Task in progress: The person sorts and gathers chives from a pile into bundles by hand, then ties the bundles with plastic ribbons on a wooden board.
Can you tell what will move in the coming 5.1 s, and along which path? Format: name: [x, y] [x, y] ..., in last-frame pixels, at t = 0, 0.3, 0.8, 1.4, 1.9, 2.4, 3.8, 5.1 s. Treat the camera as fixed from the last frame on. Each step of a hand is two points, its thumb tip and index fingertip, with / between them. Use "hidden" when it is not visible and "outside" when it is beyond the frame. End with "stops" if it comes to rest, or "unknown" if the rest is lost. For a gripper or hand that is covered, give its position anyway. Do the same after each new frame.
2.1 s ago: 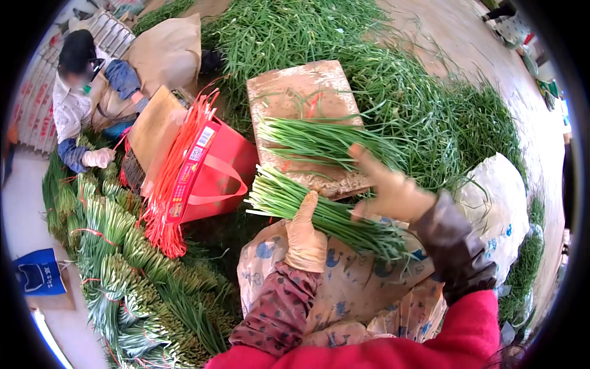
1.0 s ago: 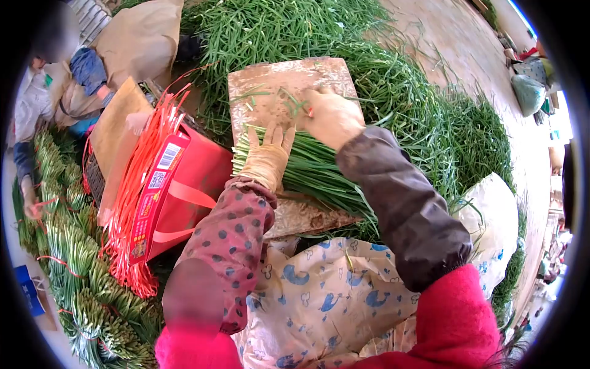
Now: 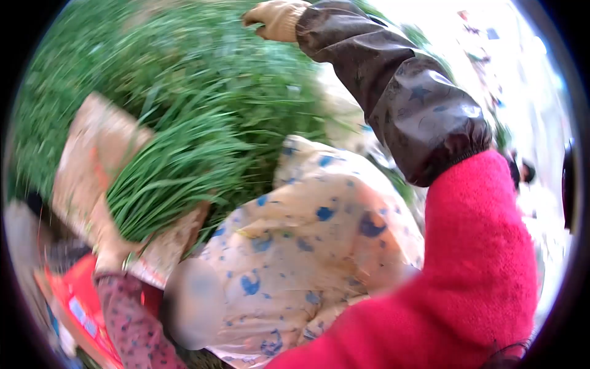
bunch of long chives with pale stems: hidden hidden hidden hidden hidden [369, 222] [386, 203] [388, 197]
left hand: [142, 242]/[107, 191] [130, 243]/[95, 193] [116, 204]/[102, 143] [110, 217]/[107, 155] [117, 232]/[113, 175] [146, 215]/[146, 165] [211, 172]/[220, 134] [385, 201]/[382, 184]
right hand: [259, 30]/[245, 22] [425, 153]/[422, 145] [402, 258]/[399, 260] [390, 238]/[388, 237] [391, 227]/[392, 236] [393, 223]/[390, 225] [405, 197]/[405, 201] [405, 196]/[407, 204]

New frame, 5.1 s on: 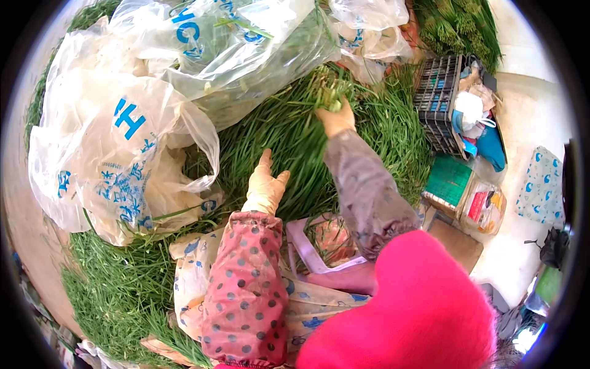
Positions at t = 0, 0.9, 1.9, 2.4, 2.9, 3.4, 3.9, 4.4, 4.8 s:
bunch of long chives with pale stems: [300, 134] [284, 160] [279, 174] [270, 172] [245, 183] [173, 281] [184, 341] [131, 318] [141, 266]
left hand: [287, 173]/[265, 150] [255, 145]/[283, 138] [275, 181]/[268, 160] [271, 160]/[256, 144] [233, 172]/[232, 147] [113, 337]/[91, 311] outside [154, 366]/[154, 355] [178, 367]/[168, 350]
right hand: [316, 113]/[339, 100] [273, 178]/[302, 116] [274, 162]/[258, 122] [254, 153]/[255, 135] [278, 113]/[288, 109] [269, 145]/[279, 117] [172, 338]/[174, 338] [176, 344]/[151, 323] [155, 266]/[142, 252]

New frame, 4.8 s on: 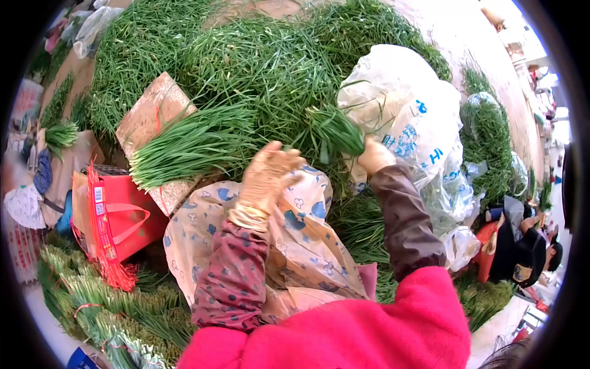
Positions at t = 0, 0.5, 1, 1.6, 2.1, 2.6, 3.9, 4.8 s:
bunch of long chives with pale stems: [336, 131] [320, 101] [322, 153] [329, 172] [294, 244] [283, 238] [244, 267] [243, 256]
left hand: [274, 154]/[278, 142] [362, 212]/[355, 198] [341, 184]/[353, 181] [334, 207]/[331, 201] [271, 295]/[271, 284] [256, 310]/[260, 280] [233, 323]/[235, 299] [233, 317]/[243, 288]
right hand: [365, 156]/[366, 144] [374, 143]/[358, 124] [349, 202]/[351, 158] [346, 224]/[313, 195] [362, 146]/[347, 143] [279, 306]/[242, 295] [368, 104]/[368, 81] [286, 161]/[287, 148]

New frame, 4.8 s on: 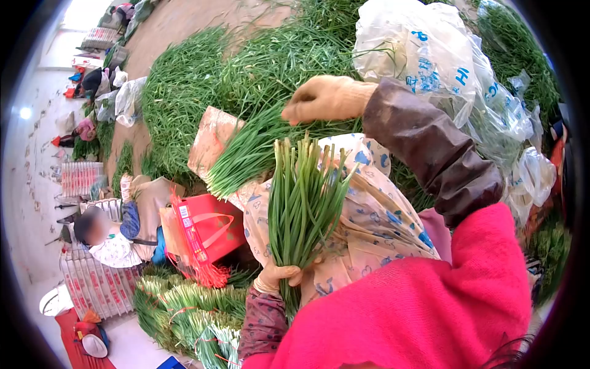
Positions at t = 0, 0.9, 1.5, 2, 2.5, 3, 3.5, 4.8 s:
bunch of long chives with pale stems: [300, 214] [288, 210] [282, 206] [288, 207] [281, 203] [290, 209] [281, 200] [325, 186]
left hand: [295, 270]/[307, 246] [289, 267]/[302, 239] [285, 264]/[299, 237] [288, 265]/[302, 237] [300, 246]/[293, 219] [294, 258]/[300, 236] [290, 263]/[302, 232] [349, 224]/[300, 168]
right hand: [289, 116]/[297, 112] [320, 143]/[322, 139] [295, 167]/[293, 147] [318, 77]/[323, 71] [290, 199]/[296, 160] [327, 113]/[320, 109] [337, 171]/[311, 139] [308, 164]/[298, 148]

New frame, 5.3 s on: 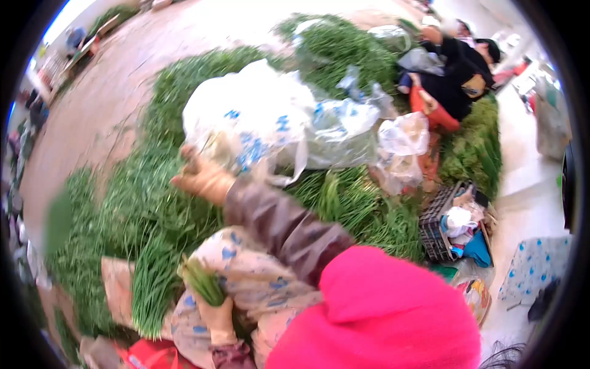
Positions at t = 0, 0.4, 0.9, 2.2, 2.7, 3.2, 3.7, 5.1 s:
bunch of trimmed green chives: [154, 281] [154, 281] [154, 281] [154, 281] [154, 281] [154, 281] [146, 290] [152, 282]
bunch of long chives with pale stems: [205, 284] [206, 285] [71, 242] [139, 340] [116, 335] [130, 316] hidden hidden
left hand: [230, 296]/[192, 277] [230, 292]/[181, 286] [209, 322]/[163, 306] [108, 356]/[99, 350] [100, 338]/[97, 333] [161, 336]/[167, 334] [161, 313]/[131, 304] [164, 314]/[129, 298]
right hand: [179, 188]/[183, 162] [191, 295]/[173, 258] [51, 240]/[34, 208] [192, 290]/[167, 274] [136, 335]/[100, 325] [133, 301]/[117, 298] [149, 305]/[132, 303] [154, 245]/[152, 244]

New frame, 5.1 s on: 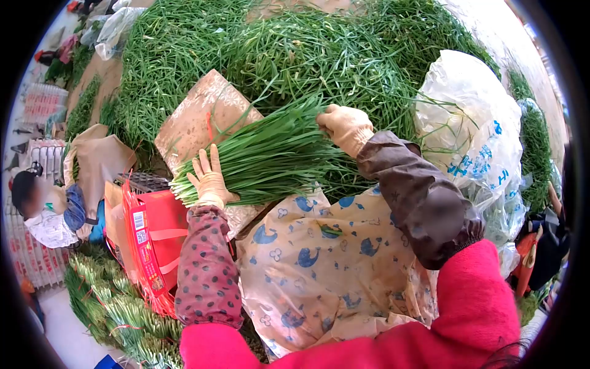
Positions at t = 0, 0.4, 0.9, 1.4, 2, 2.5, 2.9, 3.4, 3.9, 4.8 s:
handful of loose green chives: hidden hidden hidden hidden hidden hidden hidden [427, 242] [427, 242] [453, 268]
left hand: [237, 200]/[210, 145] [236, 195]/[213, 142] [237, 196]/[215, 142] [236, 197]/[214, 140] [238, 195]/[216, 138] [238, 194]/[217, 139] [236, 199]/[222, 142] [227, 194]/[211, 142] [238, 209]/[220, 163] [235, 201]/[228, 160]
right hand: [329, 131]/[323, 126] [285, 204]/[275, 197] [248, 192]/[245, 187] [278, 155]/[287, 153] [254, 186]/[250, 177] [263, 170]/[262, 166] [497, 149]/[497, 136] [459, 255]/[462, 260] [453, 230]/[461, 246] [475, 265]/[480, 262]

